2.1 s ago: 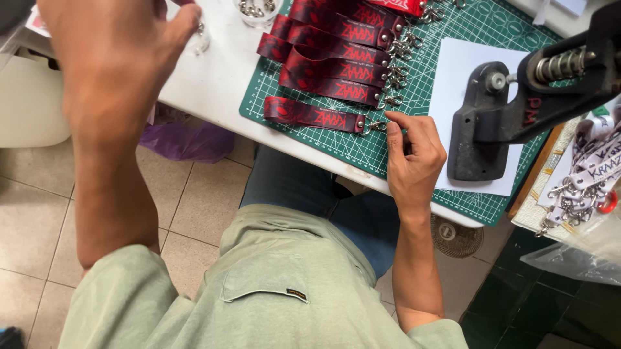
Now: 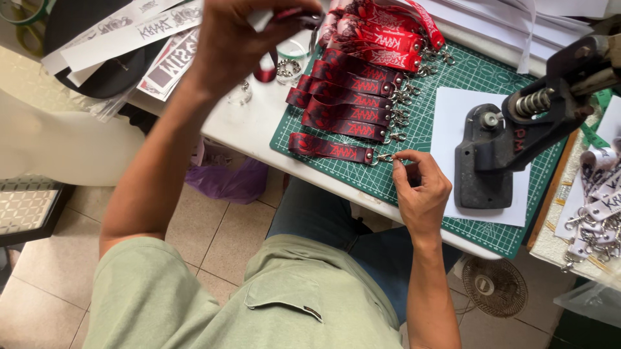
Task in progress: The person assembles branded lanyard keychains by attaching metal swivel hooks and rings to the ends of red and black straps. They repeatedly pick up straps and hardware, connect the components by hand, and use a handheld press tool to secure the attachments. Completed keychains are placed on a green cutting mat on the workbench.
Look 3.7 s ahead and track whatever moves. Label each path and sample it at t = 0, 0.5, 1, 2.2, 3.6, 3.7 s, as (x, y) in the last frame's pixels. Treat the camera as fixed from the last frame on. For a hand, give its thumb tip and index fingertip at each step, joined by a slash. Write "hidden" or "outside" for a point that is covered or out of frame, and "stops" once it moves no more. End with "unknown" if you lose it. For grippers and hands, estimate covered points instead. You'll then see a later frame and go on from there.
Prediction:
dark red and black lanyard keychain: (283, 29) (346, 161) (364, 191) (395, 264) (397, 225) (399, 224)
left hand: (306, 18)/(307, 0) (374, 139)/(380, 142) (385, 190)/(398, 193) (384, 309)/(406, 311) (356, 237)/(367, 218) (361, 231)/(369, 213)
right hand: (397, 161)/(398, 156) (408, 166)/(410, 152) (413, 184)/(403, 190) (429, 317)/(433, 306) (442, 284)/(438, 282) (443, 284)/(439, 284)

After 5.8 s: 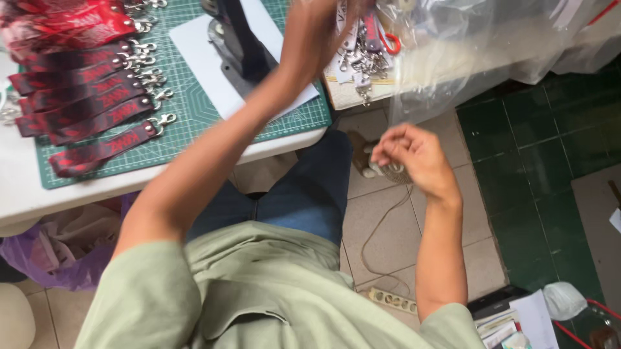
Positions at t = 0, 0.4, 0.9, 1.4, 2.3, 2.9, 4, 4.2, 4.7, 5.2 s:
dark red and black lanyard keychain: (369, 27) (327, 21) stops
left hand: (352, 61)/(342, 57) (241, 205)/(233, 200) (222, 192)/(225, 189) (222, 190)/(226, 188) stops
right hand: (387, 142)/(382, 138) (318, 160)/(317, 158) (156, 114)/(154, 111) (163, 112)/(161, 111) (169, 110)/(167, 106) stops

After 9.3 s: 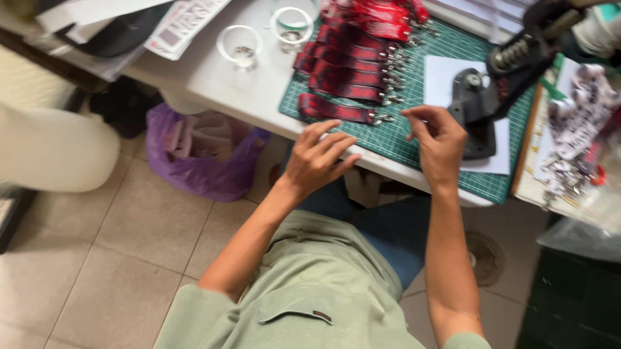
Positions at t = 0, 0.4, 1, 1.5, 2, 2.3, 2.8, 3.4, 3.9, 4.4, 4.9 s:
left hand: (358, 153)/(352, 138) (366, 144)/(363, 132) (395, 113)/(400, 99) (402, 141)/(389, 133) (400, 143)/(377, 149) (402, 141)/(391, 134) (393, 135)/(387, 134) (257, 32)/(249, 30) (263, 61)/(223, 14) (265, 52)/(241, 27) (303, 37)/outside
right hand: (410, 114)/(409, 109) (402, 118)/(403, 115) (403, 127)/(410, 115) (412, 120)/(412, 116) (418, 120)/(417, 115) (407, 125)/(409, 119) (390, 140)/(395, 127) (402, 128)/(399, 123) stops

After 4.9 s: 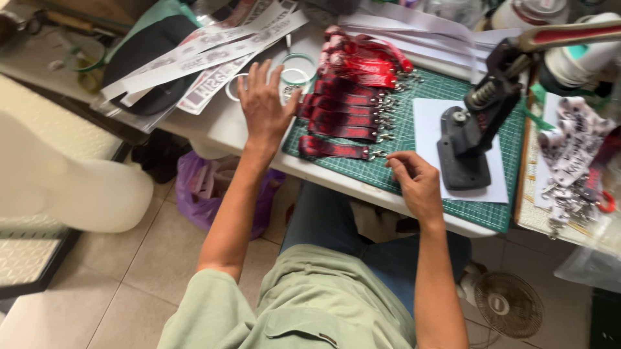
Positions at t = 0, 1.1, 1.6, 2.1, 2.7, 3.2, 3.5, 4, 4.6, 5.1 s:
dark red and black lanyard keychain: (335, 149) (335, 149) (335, 149) (335, 149) (336, 139) (315, 132) stops
clear plastic cup of rivets: (292, 87) (258, 61) (243, 91) stops
bright red lanyard keychain: (388, 49) (388, 49) (388, 49) (388, 49) (388, 49) (409, 58) (412, 59) (414, 59) (416, 126) (412, 134)
left hand: (300, 90)/(278, 63) (266, 76)/(265, 70) (253, 92)/(248, 85) (356, 160)/(359, 123) (354, 150)/(360, 112) (401, 56)/(408, 50) (412, 48)/(408, 49) (424, 58)/(425, 57) (411, 117)/(411, 123) (417, 136)/(414, 138)
right hand: (390, 162)/(386, 157) (389, 161)/(386, 158) (390, 161)/(387, 158) (390, 160)/(387, 159) (392, 159)/(390, 156) (387, 159)/(389, 154) (392, 155)/(391, 152) (423, 135)/(431, 123) (433, 135)/(428, 131) (429, 144)/(424, 140)

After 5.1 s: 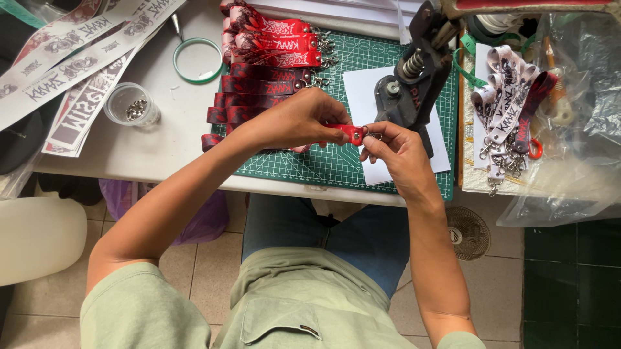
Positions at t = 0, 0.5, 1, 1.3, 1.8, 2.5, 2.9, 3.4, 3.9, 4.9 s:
bright red lanyard keychain: (343, 133) (352, 141) (359, 158) (431, 183) outside (371, 72) (364, 79) (367, 67) (323, 69) (312, 64)
black hand press with metal lever: (415, 82) (415, 82) (415, 82) (415, 82) (415, 82) (415, 82) (415, 82) (415, 82) (415, 82) (415, 51)
left hand: (348, 140)/(346, 139) (361, 155)/(359, 148) (375, 165)/(371, 159) (403, 179)/(411, 171) outside (337, 53)/(334, 59) (328, 63)/(323, 69) (390, 48)/(393, 22) (400, 31)/(405, 10) (386, 16)/outside
right hand: (364, 139)/(358, 134) (367, 152)/(364, 149) (376, 169)/(375, 163) (481, 190)/(480, 178) outside (399, 66)/(390, 69) (391, 71)/(386, 72) (400, 50)/(392, 57) (394, 36)/(387, 36) outside/(490, 42)

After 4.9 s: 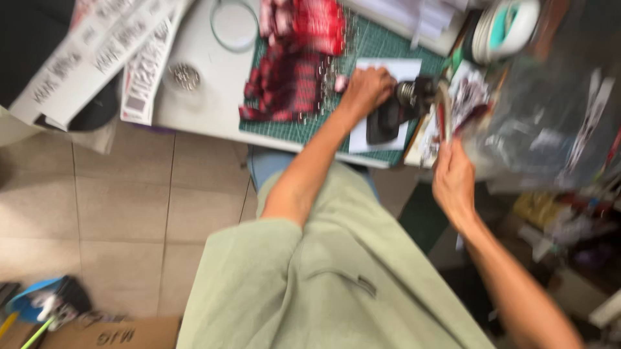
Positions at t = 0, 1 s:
bright red lanyard keychain: (342, 84) (388, 80)
left hand: (404, 86)/(408, 74) (460, 180)/(455, 159)
right hand: (450, 140)/(443, 150) (422, 163)/(422, 157)

